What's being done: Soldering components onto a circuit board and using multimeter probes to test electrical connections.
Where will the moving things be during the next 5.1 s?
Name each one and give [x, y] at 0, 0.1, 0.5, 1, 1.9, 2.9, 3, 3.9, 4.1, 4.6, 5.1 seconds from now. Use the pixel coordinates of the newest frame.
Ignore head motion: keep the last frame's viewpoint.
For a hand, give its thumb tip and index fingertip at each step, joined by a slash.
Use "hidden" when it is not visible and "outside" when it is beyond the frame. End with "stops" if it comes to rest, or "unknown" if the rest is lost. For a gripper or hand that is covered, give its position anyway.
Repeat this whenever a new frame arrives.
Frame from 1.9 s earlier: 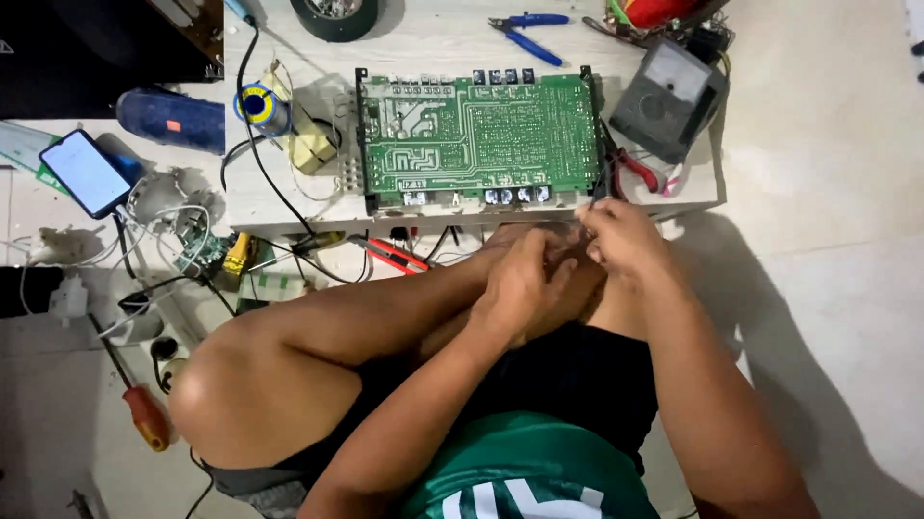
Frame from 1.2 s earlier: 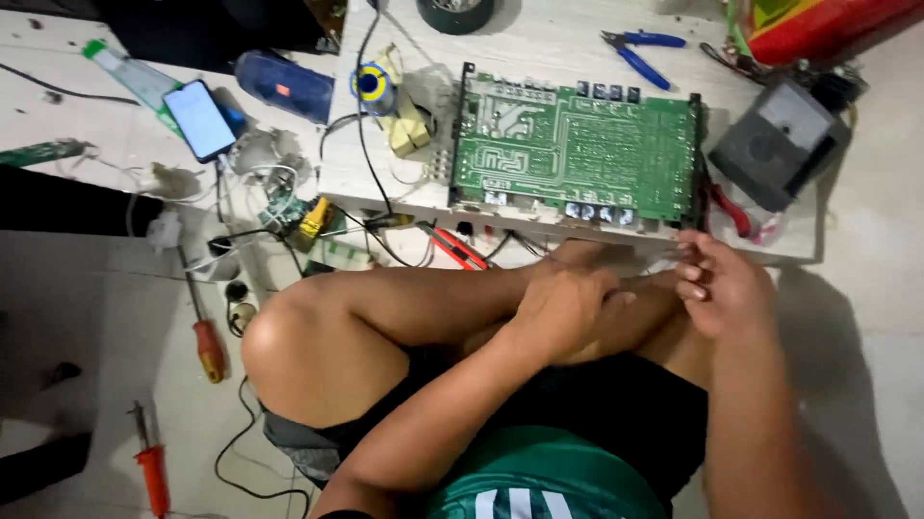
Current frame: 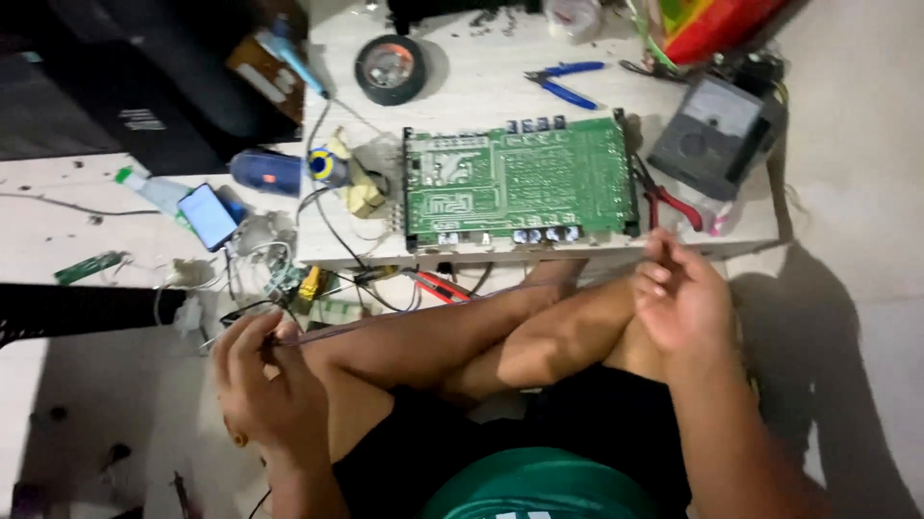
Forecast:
red multimeter probe: hidden hidden hidden [436, 158] [478, 150] [455, 159] stops
black multimeter probe: hidden hidden hidden hidden [376, 168] [393, 168] [394, 168] [395, 170] [393, 173] [402, 171] [394, 170]
left hand: [277, 325]/[276, 315] [285, 327]/[288, 316] [497, 347]/[484, 365] [396, 156]/[381, 113] [391, 162]/[383, 148] [409, 163]/[403, 151] [409, 164]/[404, 152] [405, 168]/[404, 166] [405, 171]/[404, 168] [412, 171]/[411, 161] [405, 169]/[404, 162]
right hand: [670, 246]/[659, 237] [669, 252]/[658, 246] [683, 298]/[663, 318] [430, 176]/[416, 159] [467, 150]/[463, 147] [447, 159]/[440, 152] stops

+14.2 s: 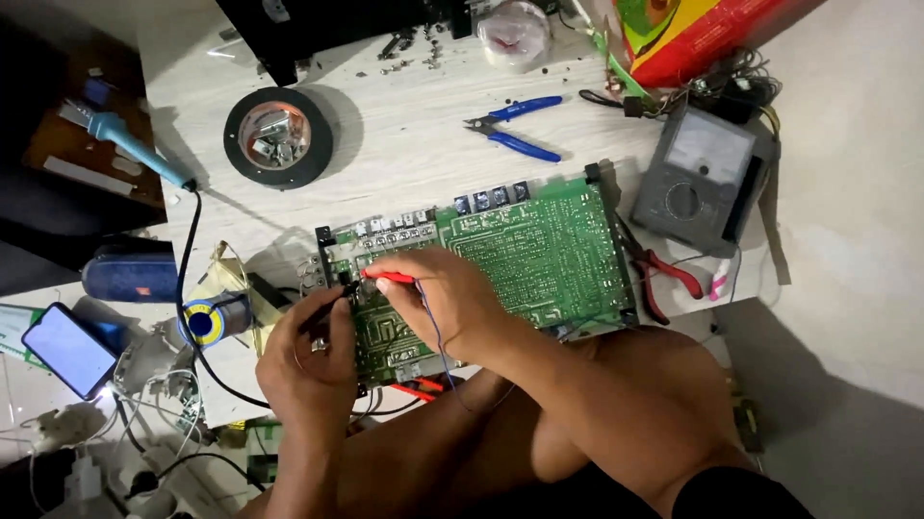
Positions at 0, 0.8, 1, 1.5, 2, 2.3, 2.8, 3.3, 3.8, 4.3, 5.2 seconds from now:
red multimeter probe: [391, 277] [391, 276] [390, 277] [394, 275] [396, 274] [395, 272] [397, 273] [397, 274] [390, 276] [364, 263] [416, 244]
black multimeter probe: [323, 308] [324, 307] [323, 309] [329, 306] [315, 309] [316, 306] [320, 305] [319, 306] [284, 319] [296, 315] [261, 322]
left hand: [338, 306]/[334, 293] [339, 306]/[336, 293] [338, 307]/[334, 295] [347, 302]/[341, 292] [328, 302]/[319, 286] [332, 301]/[322, 287] [335, 300]/[330, 289] [333, 302]/[330, 288] [296, 316]/[290, 303] [309, 314]/[300, 298] [273, 324]/[260, 311]
right hand: [386, 284]/[368, 271] [388, 284]/[369, 271] [386, 284]/[368, 272] [375, 280]/[364, 266] [386, 280]/[376, 270] [384, 278]/[373, 267] [386, 280]/[376, 270] [383, 280]/[376, 269] [379, 282]/[367, 271] [356, 272]/[344, 265] [402, 249]/[391, 243]

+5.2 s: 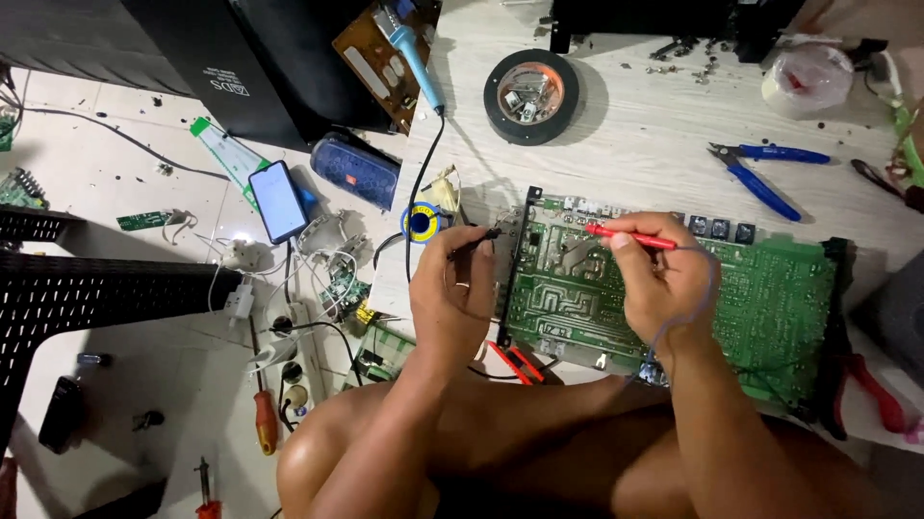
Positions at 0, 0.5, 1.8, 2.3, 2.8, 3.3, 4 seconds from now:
red multimeter probe: [632, 236] [596, 245] [577, 244] [580, 243] [578, 242] [536, 235] [533, 227]
black multimeter probe: [474, 242] [481, 242] [474, 244] [458, 236] [453, 240] [471, 240] [479, 233]
left hand: [480, 248]/[478, 233] [491, 248]/[491, 227] [477, 248]/[482, 226] [465, 233]/[480, 221] [463, 227]/[478, 213] [474, 236]/[482, 217] [485, 236]/[493, 217]
right hand: [617, 235]/[607, 226] [584, 249]/[572, 234] [575, 251]/[565, 231] [575, 249]/[567, 231] [575, 247]/[569, 228] [540, 240]/[528, 220] [528, 228]/[523, 212]

